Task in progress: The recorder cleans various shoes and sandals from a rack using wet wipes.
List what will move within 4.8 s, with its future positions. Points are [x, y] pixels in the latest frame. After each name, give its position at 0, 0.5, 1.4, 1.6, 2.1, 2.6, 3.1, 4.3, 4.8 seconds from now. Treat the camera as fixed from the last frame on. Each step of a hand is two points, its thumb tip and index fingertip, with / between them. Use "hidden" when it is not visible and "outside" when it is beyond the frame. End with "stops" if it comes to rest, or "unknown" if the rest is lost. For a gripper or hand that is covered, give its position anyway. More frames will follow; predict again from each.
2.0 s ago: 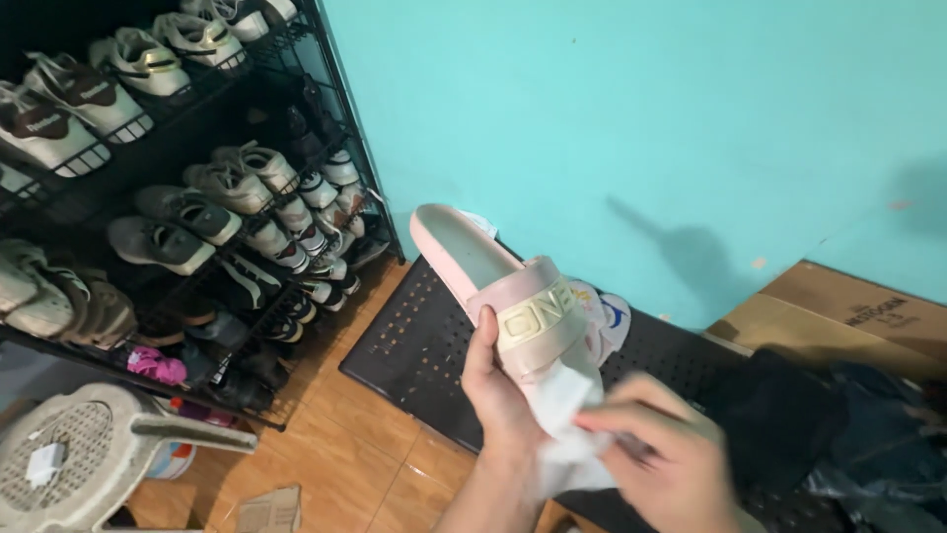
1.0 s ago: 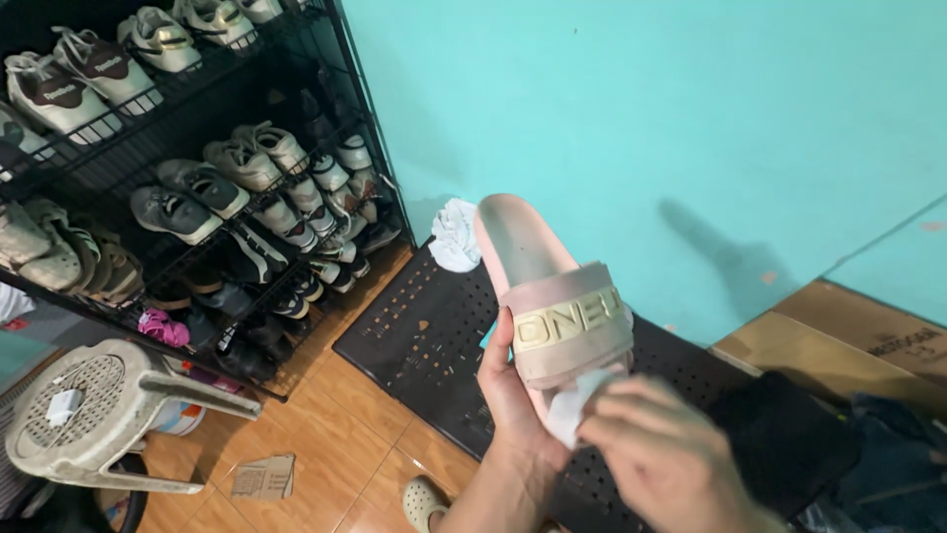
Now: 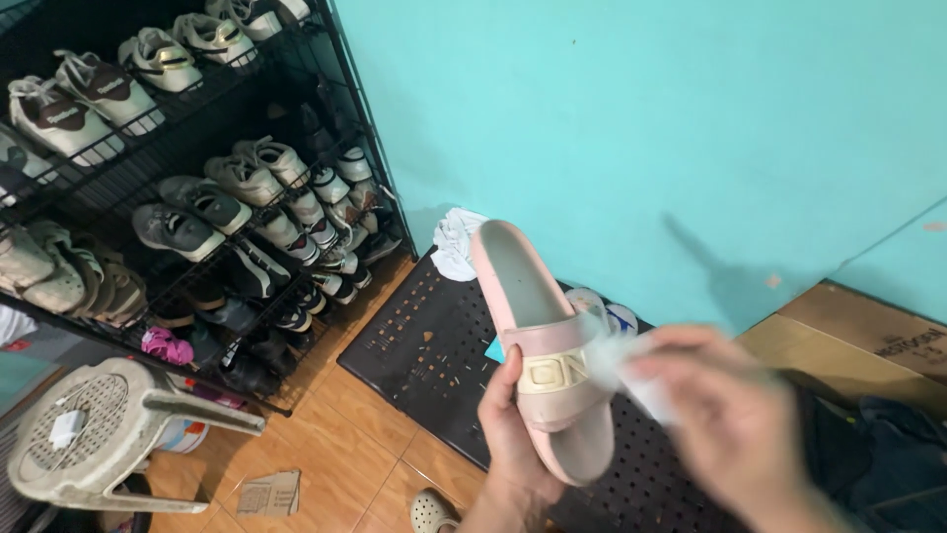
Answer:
pink slide sandal with gold lettering: [545, 352] [566, 360] [557, 372] [560, 377] [548, 364] [569, 396] [598, 400] [597, 415] [603, 442]
white wet wipe: [627, 369] [545, 420] [660, 363] [588, 356] [555, 384] [588, 404] [606, 330] [606, 352] [610, 325]
left hand: [510, 348]/[569, 320] [523, 359]/[599, 351] [508, 360]/[582, 340] [521, 364]/[585, 346] [531, 378]/[579, 374] [548, 415]/[570, 377] [612, 489]/[583, 366] [580, 514]/[579, 391] [605, 455]/[605, 393]
right hand: [652, 389]/[637, 367] [584, 456]/[573, 445] [690, 351]/[674, 338] [643, 374]/[618, 345] [593, 410]/[557, 389] [602, 463]/[580, 438] [642, 329]/[617, 318] [623, 370]/[604, 364] [632, 345]/[616, 328]

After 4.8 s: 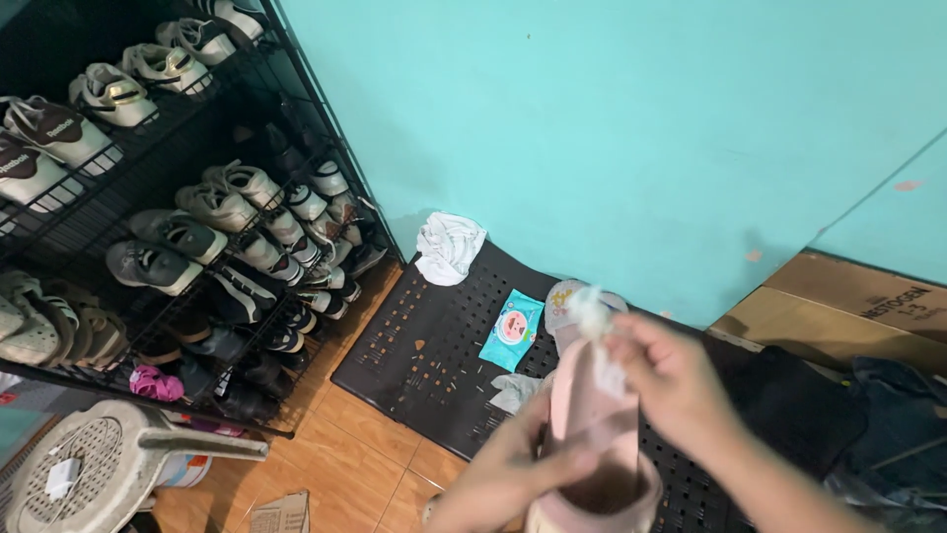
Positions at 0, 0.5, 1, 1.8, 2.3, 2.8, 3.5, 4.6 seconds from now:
pink slide sandal with gold lettering: [595, 452] [563, 466] [560, 471] [519, 449] [531, 455] [523, 454] [578, 476] [552, 451]
white wet wipe: [595, 326] [544, 344] [535, 378] [484, 375] [487, 327] [506, 428] [524, 388] [537, 380]
left hand: [596, 467]/[593, 398] [512, 359]/[550, 356] [520, 374]/[554, 386] [490, 341]/[518, 353] [498, 359]/[530, 360] [499, 366]/[523, 364] [569, 419]/[555, 419] [547, 398]/[542, 358]
right hand: [618, 344]/[602, 328] [577, 343]/[559, 321] [574, 376]/[554, 360] [528, 390]/[517, 377] [525, 335]/[511, 319] [543, 449]/[529, 425] [551, 382]/[530, 377] [557, 378]/[545, 380]

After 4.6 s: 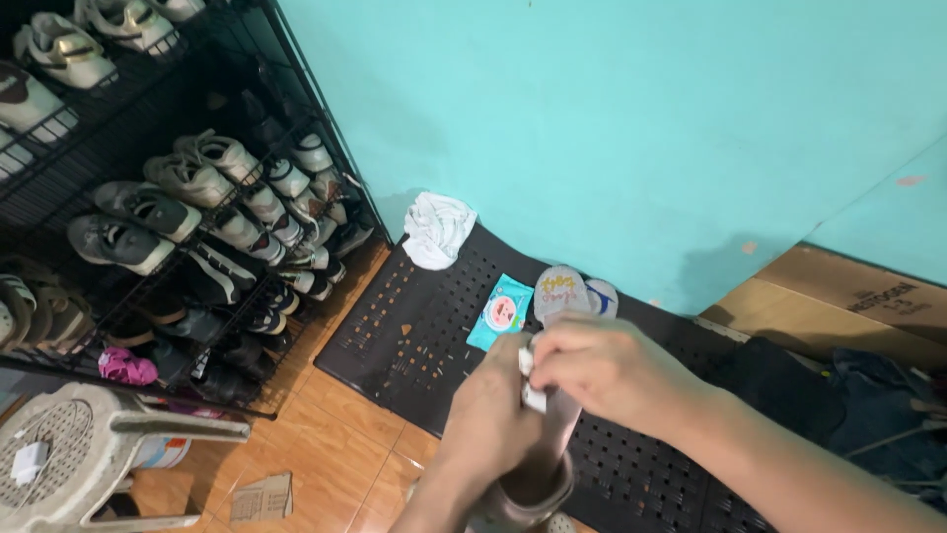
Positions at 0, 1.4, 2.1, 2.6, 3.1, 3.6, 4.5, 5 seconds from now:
pink slide sandal with gold lettering: [543, 452] [544, 449] [518, 446] [536, 442] [511, 410] [500, 390] [503, 379] [480, 377]
white wet wipe: [530, 379] [558, 358] [581, 360] [518, 400] [572, 358] [623, 318] [596, 383] [579, 423]
left hand: [538, 397]/[535, 354] [543, 390]/[528, 360] [479, 363]/[493, 352] [477, 330]/[509, 337] [463, 317]/[494, 335] [394, 318]/[433, 315] [393, 329]/[464, 305] [366, 327]/[432, 297]
right hand: [551, 378]/[538, 380] [581, 371]/[584, 360] [615, 363]/[603, 342] [524, 378]/[523, 375] [540, 415]/[532, 418] [655, 323]/[652, 306] outside/[542, 468] [608, 500]/[585, 499]

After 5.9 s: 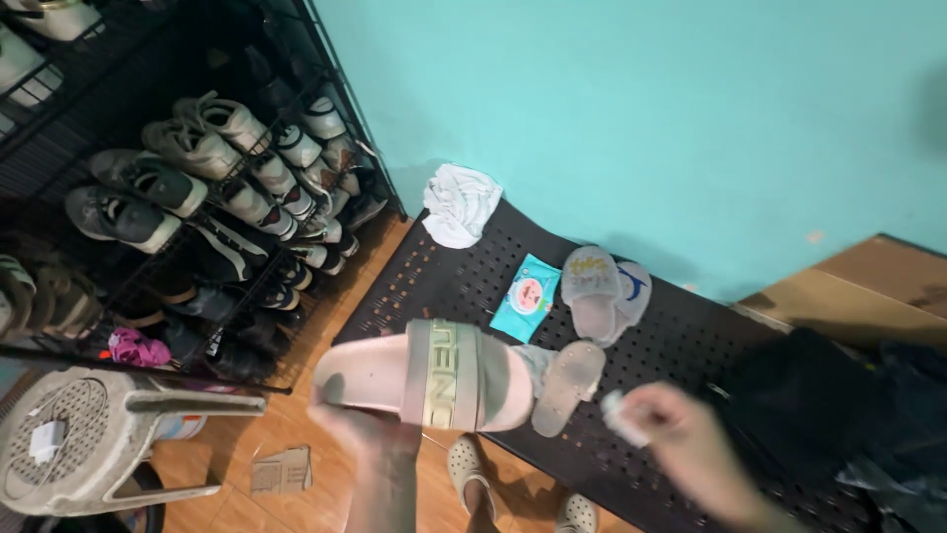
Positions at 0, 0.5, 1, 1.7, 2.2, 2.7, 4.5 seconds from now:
pink slide sandal with gold lettering: [426, 379] [395, 335] [390, 316] stops
second pink slide sandal with gold lettering: [567, 388] [567, 388] [567, 388] [572, 370] [544, 291] [479, 266] [322, 229]
white wet wipe: [623, 416] hidden hidden [656, 408] [622, 323] hidden hidden
left hand: [316, 383]/[364, 337] [365, 354]/[366, 343] [476, 366]/[473, 362] [578, 390]/[549, 342] [510, 290]/[552, 278] [422, 254]/[488, 238] [225, 208]/[360, 170]

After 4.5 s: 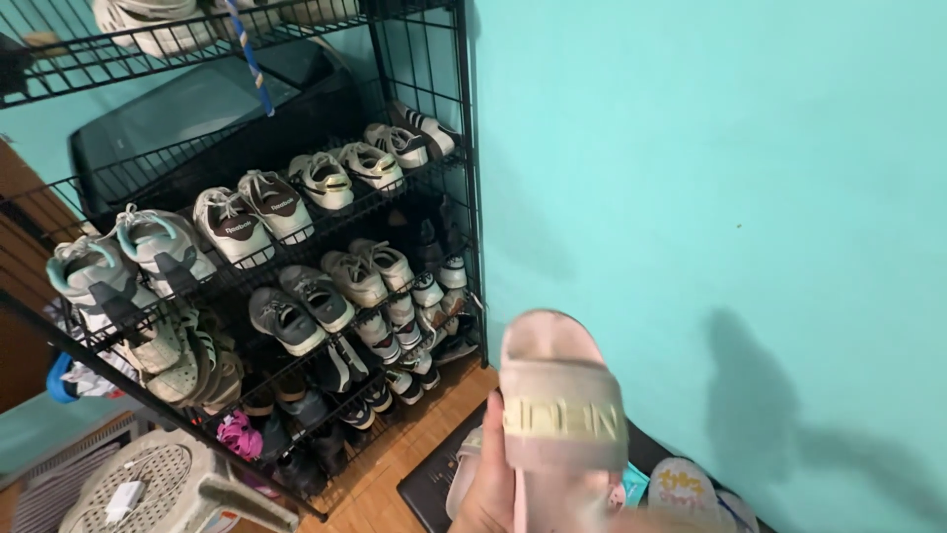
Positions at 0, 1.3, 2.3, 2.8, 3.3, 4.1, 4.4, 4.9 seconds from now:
second pink slide sandal with gold lettering: [559, 429] [599, 504] [592, 500] [585, 497] [587, 500] [591, 527] [584, 506] [568, 506]
white wet wipe: hidden [601, 402] [618, 410] [692, 346] [624, 404] [573, 459] [601, 454] [658, 452]
left hand: [487, 389]/[587, 387] [545, 440]/[630, 462] [553, 434]/[613, 465] [519, 424]/[614, 451] [523, 429]/[605, 458] [536, 463]/[569, 450] [543, 452]/[610, 479] [520, 446]/[561, 449]
right hand: [680, 500]/[678, 457] [632, 401]/[622, 396] [647, 404]/[656, 416] [707, 360]/[686, 339] [658, 424]/[626, 417] [622, 463]/[586, 443] [627, 454]/[598, 441] [667, 453]/[657, 432]

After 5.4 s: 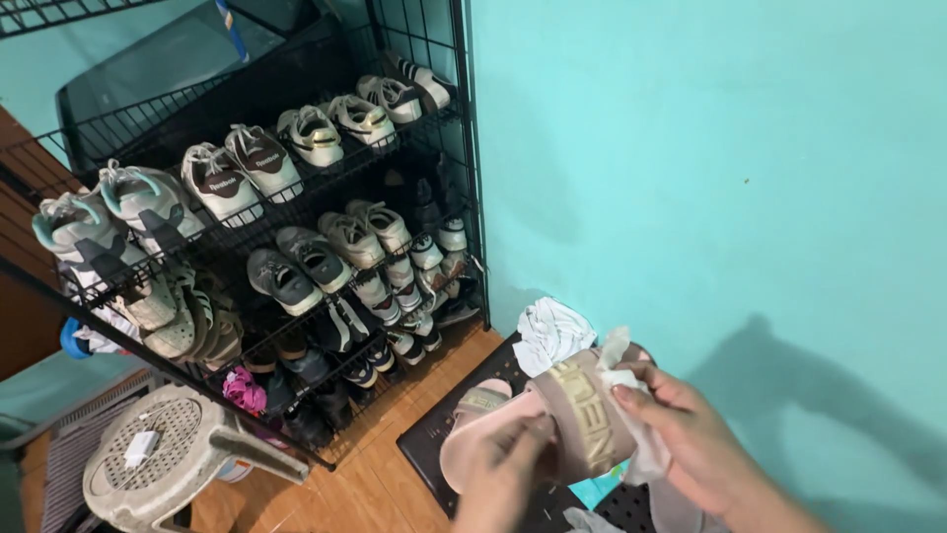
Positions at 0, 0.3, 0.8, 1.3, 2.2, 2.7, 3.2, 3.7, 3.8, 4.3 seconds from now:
second pink slide sandal with gold lettering: [550, 420] [569, 423] [577, 401] [578, 391] [535, 394] [546, 421] [533, 407] [540, 432] [539, 435] [532, 437]
white wet wipe: [633, 407] [645, 383] [578, 396] [553, 380] [539, 430] [547, 450] [619, 494] [647, 419] [629, 414] [586, 439]
left hand: [539, 424]/[556, 423] [501, 371]/[563, 373] [477, 361]/[584, 352] [470, 352]/[579, 346] [418, 353]/[558, 336] [475, 381]/[578, 393] [421, 409]/[561, 379] [629, 474]/[637, 447] [622, 480]/[629, 456] [627, 503]/[617, 501]
right hand: [623, 391]/[605, 380] [649, 364]/[628, 354] [561, 515]/[564, 425] [532, 444]/[548, 354] [565, 486]/[551, 416] [536, 474]/[527, 374] [657, 470]/[637, 456] [663, 442]/[642, 397] [644, 456]/[616, 430] [614, 465]/[574, 457]

